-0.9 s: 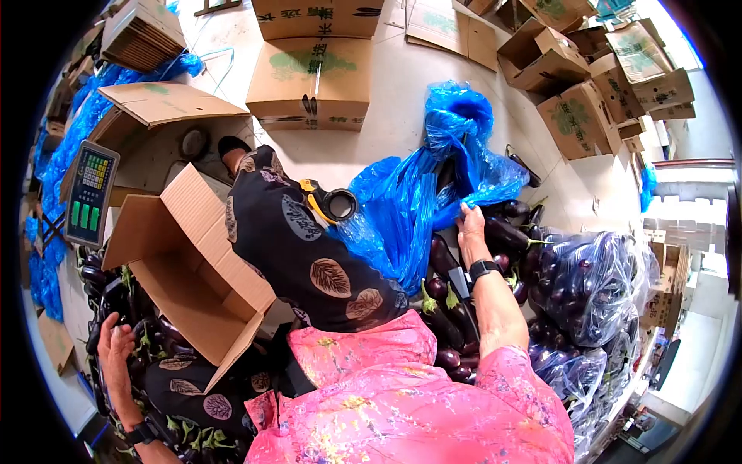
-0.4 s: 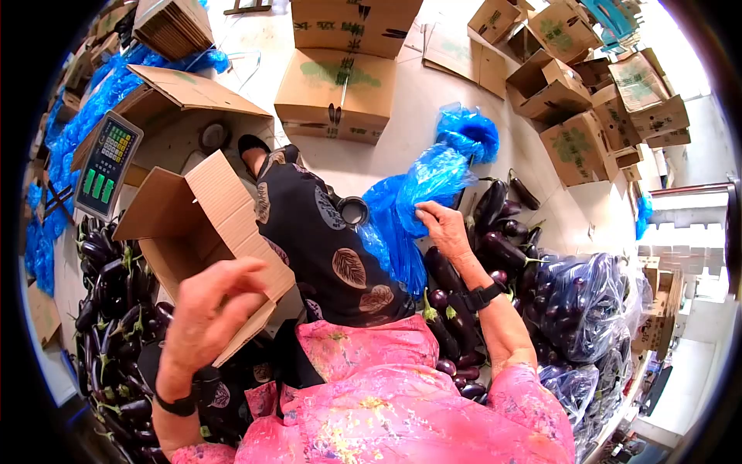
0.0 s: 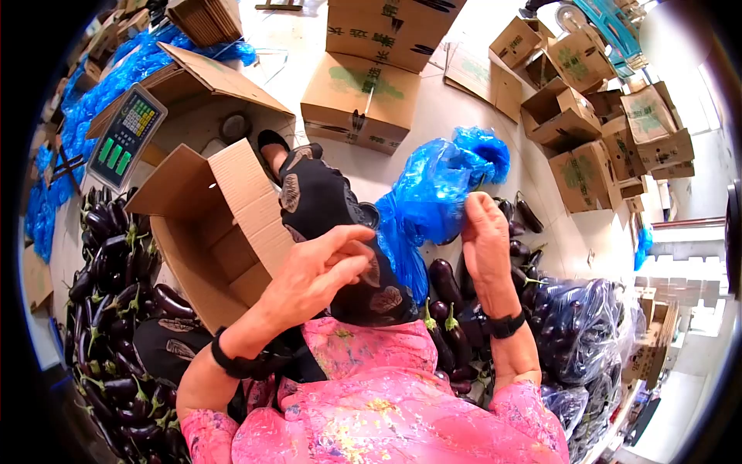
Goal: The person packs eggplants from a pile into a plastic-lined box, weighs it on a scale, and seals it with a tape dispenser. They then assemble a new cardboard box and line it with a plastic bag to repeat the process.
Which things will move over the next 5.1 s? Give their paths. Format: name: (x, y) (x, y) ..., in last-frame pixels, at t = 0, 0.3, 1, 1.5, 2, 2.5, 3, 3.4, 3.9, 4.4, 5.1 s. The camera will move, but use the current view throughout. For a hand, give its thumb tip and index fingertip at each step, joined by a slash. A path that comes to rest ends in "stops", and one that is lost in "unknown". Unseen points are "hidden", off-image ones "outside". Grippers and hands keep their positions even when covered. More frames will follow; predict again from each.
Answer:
blue plastic bag: (424, 200) (434, 172) (209, 175) (195, 228) (223, 216) (228, 205) (238, 204) (200, 229) (146, 256) (144, 261) (136, 274)
left hand: (360, 267)/(368, 235) (402, 226)/(413, 191) (209, 256)/(205, 202) (151, 295)/(155, 284) (193, 284)/(198, 261) (224, 232)/(208, 209) (242, 198)/(234, 187) (146, 205)/(154, 202) (102, 246)/(109, 238) (98, 268)/(103, 262) (114, 287)/(120, 279)
right hand: (473, 197)/(464, 200) (490, 167)/(450, 139) (129, 192)/(124, 195) (188, 195)/(181, 186) (248, 274)/(251, 272) (215, 273)/(199, 262) (239, 301)/(221, 289) (272, 281)/(261, 273) (185, 227)/(175, 185) (159, 236)/(158, 223) (113, 237)/(119, 240)

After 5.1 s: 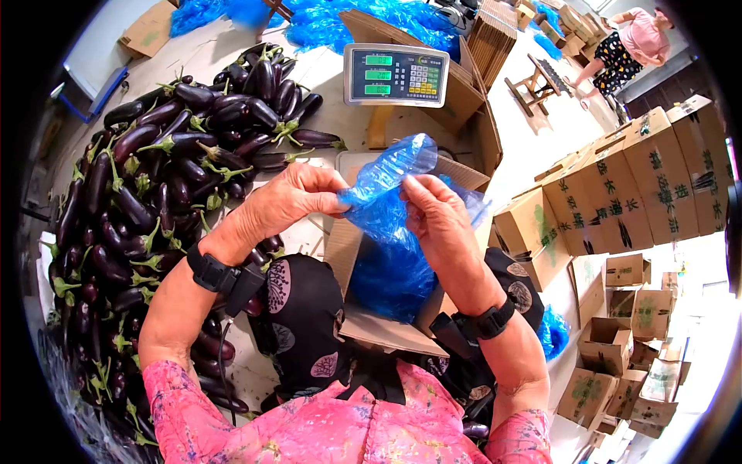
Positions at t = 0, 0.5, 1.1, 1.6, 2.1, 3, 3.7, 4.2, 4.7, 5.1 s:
blue plastic bag: (392, 230) (394, 215) (409, 224) (401, 206) (404, 224) (415, 208) (436, 204) (424, 254) (409, 254) (420, 246)
left hand: (344, 201)/(352, 201) (297, 172)/(306, 165) (295, 167)/(302, 164) (287, 153)/(293, 149) (310, 166)/(314, 170) (294, 194)/(293, 187) (388, 241)/(390, 232) (309, 319)/(314, 310) (288, 300)/(286, 290) (330, 259)/(329, 261)
right hand: (414, 179)/(404, 183) (495, 194)/(487, 188) (543, 212)/(536, 208) (473, 283)/(476, 276) (524, 196)/(514, 197) (513, 219)/(512, 208) (448, 260)/(453, 256) (404, 372)/(411, 341) (393, 373)/(385, 363) (397, 363)/(388, 351)

